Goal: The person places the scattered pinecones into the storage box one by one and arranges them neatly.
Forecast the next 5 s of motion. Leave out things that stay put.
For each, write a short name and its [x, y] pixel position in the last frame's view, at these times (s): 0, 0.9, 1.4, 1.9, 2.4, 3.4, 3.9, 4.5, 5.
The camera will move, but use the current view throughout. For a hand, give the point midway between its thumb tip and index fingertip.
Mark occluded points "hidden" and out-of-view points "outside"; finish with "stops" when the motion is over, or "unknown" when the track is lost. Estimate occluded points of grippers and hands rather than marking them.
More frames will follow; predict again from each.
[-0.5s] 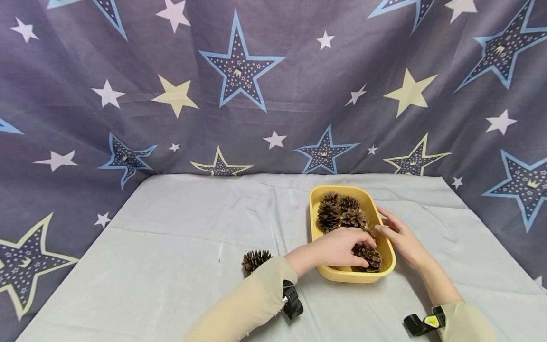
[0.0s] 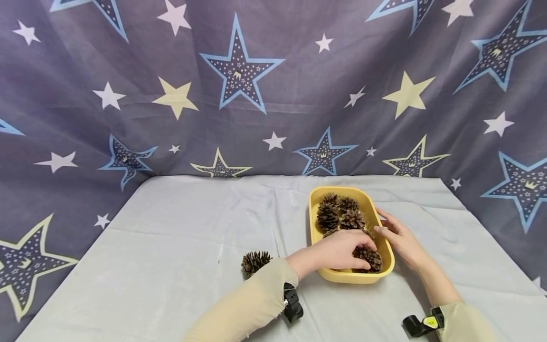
brown pinecone: [256, 263] [256, 263] [256, 263] [256, 263] [258, 261] [264, 255] [276, 250] [293, 242] [313, 236]
left hand: [364, 258] [314, 237] [288, 241] [273, 252] [267, 261] [271, 257] [284, 251] [300, 241] [319, 234]

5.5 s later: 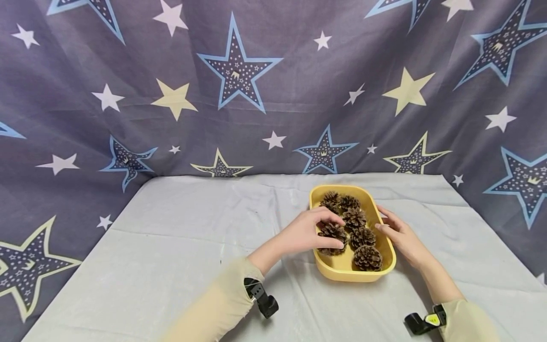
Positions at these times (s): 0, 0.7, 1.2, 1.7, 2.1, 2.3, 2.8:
brown pinecone: [332, 237] [340, 253] [341, 253] [340, 254] [339, 255] stops
left hand: [336, 235] [346, 251] [346, 253] [342, 253] [341, 256] stops

